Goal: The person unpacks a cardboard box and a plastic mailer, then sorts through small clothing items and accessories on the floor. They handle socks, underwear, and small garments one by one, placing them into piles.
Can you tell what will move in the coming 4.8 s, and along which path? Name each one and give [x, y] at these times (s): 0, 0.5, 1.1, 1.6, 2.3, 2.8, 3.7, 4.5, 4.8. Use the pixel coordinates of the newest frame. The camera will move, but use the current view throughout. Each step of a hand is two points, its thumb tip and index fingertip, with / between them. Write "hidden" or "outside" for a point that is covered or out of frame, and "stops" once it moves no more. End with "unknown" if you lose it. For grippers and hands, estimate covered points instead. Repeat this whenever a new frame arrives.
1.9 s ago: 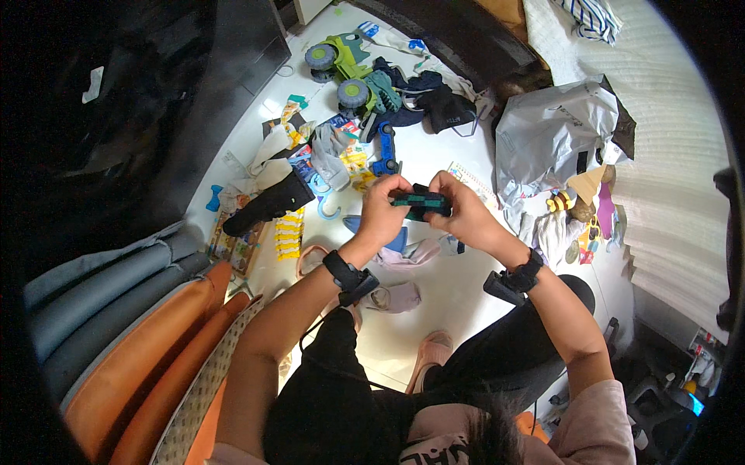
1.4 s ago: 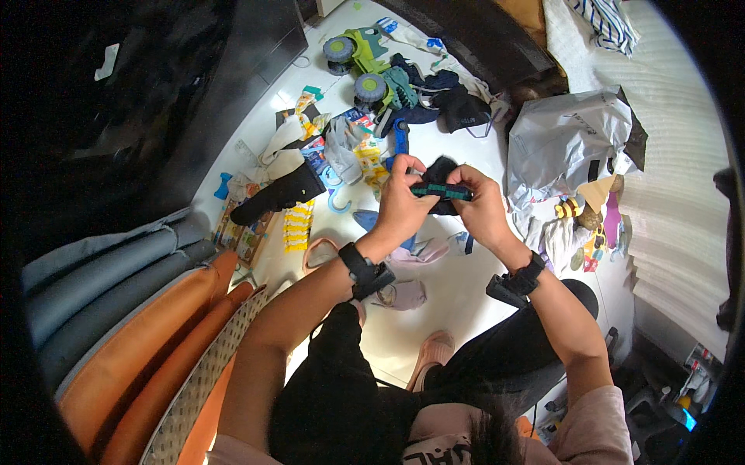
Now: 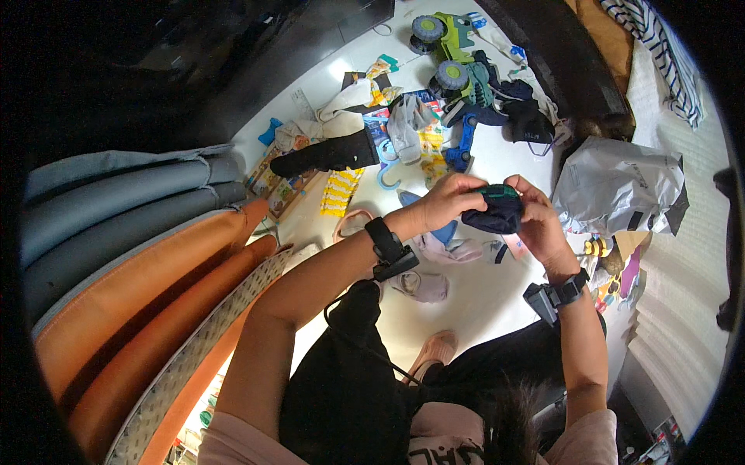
navy sock with green checks: [495, 208] [497, 191] [508, 171] [517, 191] [559, 203] [579, 216] [573, 222] stops
light gray sock: [562, 248] [562, 248] [562, 248] [562, 248] [562, 248] [562, 248] [562, 248] [580, 197] [540, 200]
left hand: [484, 210]/[491, 207] [484, 182]/[486, 195] [410, 124]/[415, 130] [444, 143]/[444, 113] [489, 190]/[482, 180] [491, 217]/[515, 172] [476, 182]/[488, 171] [600, 268]/[596, 239] [557, 210]/[551, 196]
right hand: [521, 214]/[505, 187] [524, 175]/[510, 173] [578, 172]/[564, 169] [569, 180]/[552, 183] [609, 179]/[590, 190] [544, 217]/[543, 205] [562, 264]/[558, 263] [622, 236]/[606, 220] [561, 211]/[564, 201]

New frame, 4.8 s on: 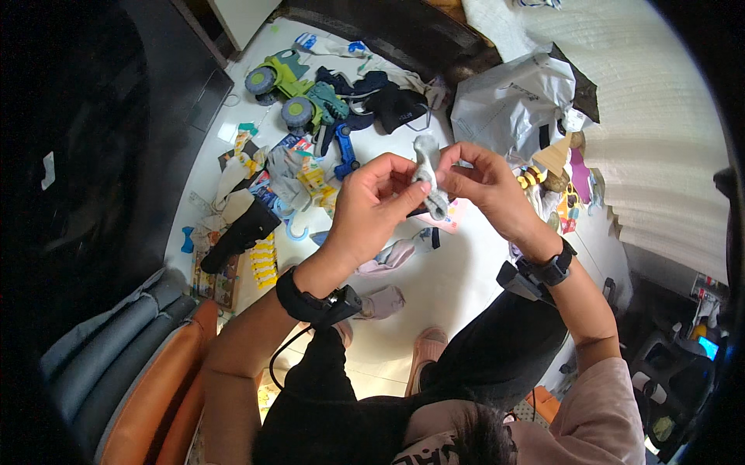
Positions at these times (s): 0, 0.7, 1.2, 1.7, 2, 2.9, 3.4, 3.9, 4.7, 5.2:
light gray sock: [428, 178] [416, 184] [414, 178] [401, 182] [417, 197] [394, 178] [415, 204] [404, 181] [386, 146] [308, 137]
left hand: [429, 187]/[422, 175] [409, 186]/[407, 173] [427, 202]/[436, 189] [377, 188]/[386, 174] [392, 194]/[418, 188] [405, 194]/[406, 179] [380, 194]/[410, 186] [386, 182]/[403, 183] [334, 146]/[328, 159] [242, 148]/[229, 147]
right hand: [437, 185]/[439, 171] [439, 182]/[450, 170] [424, 179]/[423, 157] [417, 168]/[410, 156] [424, 157]/[419, 157] [436, 166]/[429, 171] [425, 171]/[416, 180] [430, 169]/[428, 170] [482, 118]/[473, 125] [435, 155]/[425, 149]

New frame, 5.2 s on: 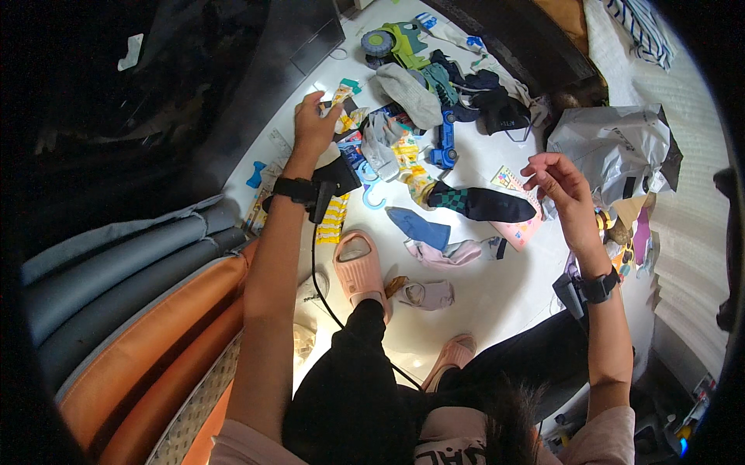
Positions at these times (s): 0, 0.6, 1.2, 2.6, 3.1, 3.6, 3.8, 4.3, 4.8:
white sock: [336, 123] [352, 118] [515, 177] [495, 175] [520, 188] [502, 179] [507, 183] [493, 184] [506, 188]
left hand: [341, 102]/[327, 98] [356, 87]/[364, 80] [501, 175]/[510, 148] [480, 171]/[475, 149] [521, 207]/[536, 189] [478, 171]/[482, 157] [492, 180]/[508, 167] [480, 182]/[503, 169] [510, 221]/[519, 195]
right hand: [539, 171]/[530, 162] [526, 181]/[518, 180] [547, 168]/[528, 172] [508, 194]/[505, 183] [531, 177]/[540, 165] [527, 166]/[524, 160] [527, 163]/[525, 156] [525, 171]/[524, 167] [523, 189]/[525, 187]

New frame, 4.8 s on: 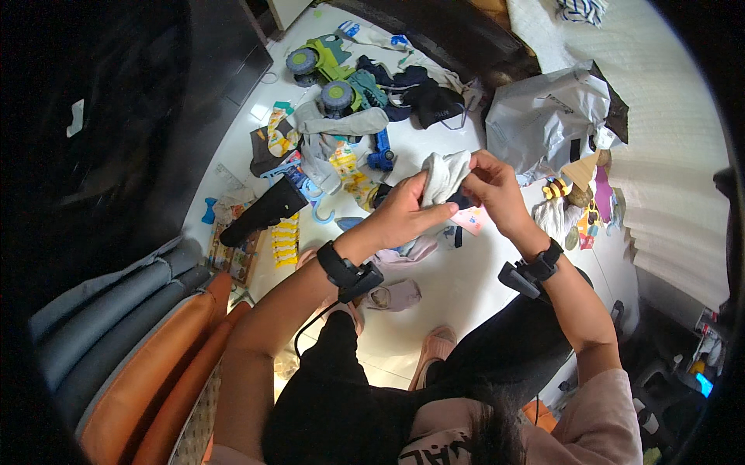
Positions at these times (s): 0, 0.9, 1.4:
white sock: [445, 178] [415, 172] [407, 157]
left hand: [453, 209]/[458, 182] [396, 175]/[406, 160] [347, 151]/[355, 153]
right hand: [461, 175]/[464, 172] [443, 184]/[449, 160] [484, 144]/[483, 140]

